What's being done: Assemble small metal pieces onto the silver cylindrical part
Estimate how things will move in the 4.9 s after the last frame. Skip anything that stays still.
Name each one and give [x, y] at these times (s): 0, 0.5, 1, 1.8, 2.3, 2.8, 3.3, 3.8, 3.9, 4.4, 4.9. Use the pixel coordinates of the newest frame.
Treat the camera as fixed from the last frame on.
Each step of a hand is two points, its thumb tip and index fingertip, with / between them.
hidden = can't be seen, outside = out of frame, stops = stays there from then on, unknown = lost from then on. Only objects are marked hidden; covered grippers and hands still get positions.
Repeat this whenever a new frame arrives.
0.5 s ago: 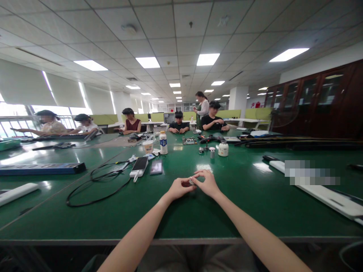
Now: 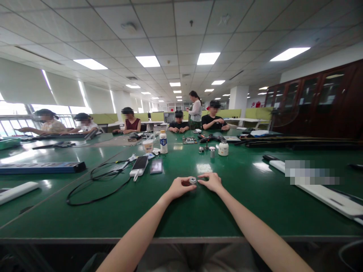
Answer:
left hand: [196, 188]/[197, 180] [196, 188]/[197, 181] [196, 188]/[197, 183] [194, 180]/[195, 176] [187, 173]/[187, 171] [184, 180]/[184, 179] [193, 178]/[193, 178] [193, 179]/[196, 177] [193, 179]/[195, 177] [184, 175]/[184, 174] [186, 173]/[188, 173]
right hand: [199, 181]/[199, 177] [195, 175]/[193, 171] [192, 177]/[192, 175] [195, 174]/[192, 174] [193, 191]/[188, 180] [191, 190]/[188, 180] [190, 190]/[188, 181] [191, 190]/[187, 180] [191, 191]/[187, 179] [190, 191]/[188, 183] [190, 191]/[188, 183]

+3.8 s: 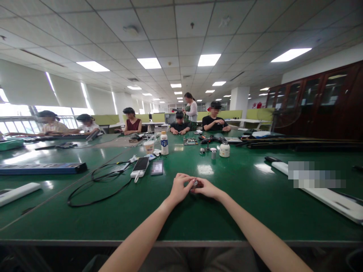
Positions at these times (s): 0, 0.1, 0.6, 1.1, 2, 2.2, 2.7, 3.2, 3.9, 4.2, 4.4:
left hand: [194, 180]/[197, 179] [194, 180]/[197, 178] [185, 176]/[185, 176] [187, 175]/[189, 175] [195, 183]/[195, 178] [198, 188]/[195, 180] [198, 188]/[195, 183] stops
right hand: [192, 192]/[188, 182] [192, 193]/[188, 181] [191, 193]/[189, 185] [191, 193]/[189, 185] [196, 190]/[191, 178] [202, 179]/[197, 171] [200, 175]/[198, 172] [199, 173]/[200, 170] [201, 179]/[201, 174] [196, 177]/[196, 172] [194, 180]/[193, 174]

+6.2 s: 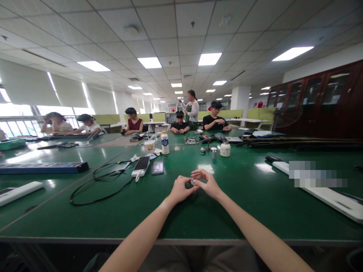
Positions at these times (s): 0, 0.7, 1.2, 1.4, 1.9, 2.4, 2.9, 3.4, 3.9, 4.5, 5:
right hand: [194, 181]/[193, 174] [194, 182]/[191, 175] [196, 179]/[194, 174] [194, 181]/[191, 173] [197, 178]/[194, 173] [194, 180]/[193, 174] [195, 178]/[196, 172] [203, 181]/[200, 175] [199, 175]/[200, 169] [194, 179]/[193, 175] [194, 180]/[192, 175]

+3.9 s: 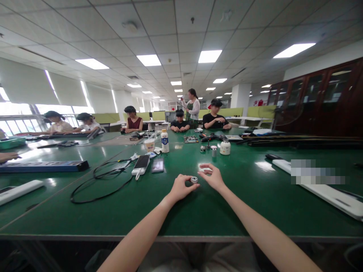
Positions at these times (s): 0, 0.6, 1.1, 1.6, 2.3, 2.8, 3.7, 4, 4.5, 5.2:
right hand: [199, 173]/[200, 167] [194, 177]/[193, 173] [194, 178]/[193, 173] [194, 178]/[193, 173] [203, 180]/[199, 173] [201, 177]/[200, 171] [195, 177]/[193, 174] [197, 177]/[193, 173] [205, 172]/[199, 176] [201, 174]/[198, 179]

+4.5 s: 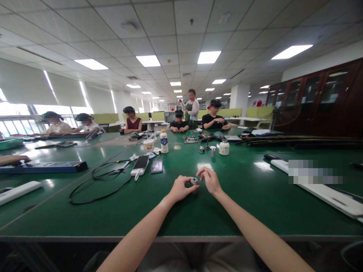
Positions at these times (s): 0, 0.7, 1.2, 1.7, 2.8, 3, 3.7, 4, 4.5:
right hand: [203, 172]/[198, 176] [200, 174]/[197, 180] [200, 173]/[195, 172] [195, 178]/[191, 174] [193, 181]/[190, 175] [192, 181]/[191, 175] [194, 174]/[194, 176] [199, 177]/[200, 178] [199, 178]/[198, 176]

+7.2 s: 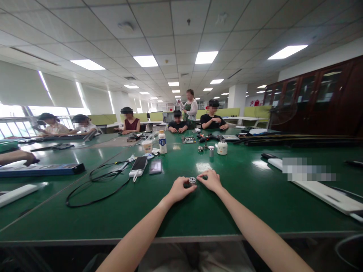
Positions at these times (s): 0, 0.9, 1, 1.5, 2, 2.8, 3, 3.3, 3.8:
right hand: [198, 178]/[199, 178] [193, 174]/[193, 176] [193, 175]/[192, 177] [193, 175]/[194, 180] [196, 170]/[193, 178] [196, 170]/[194, 174] [193, 175]/[191, 177] stops

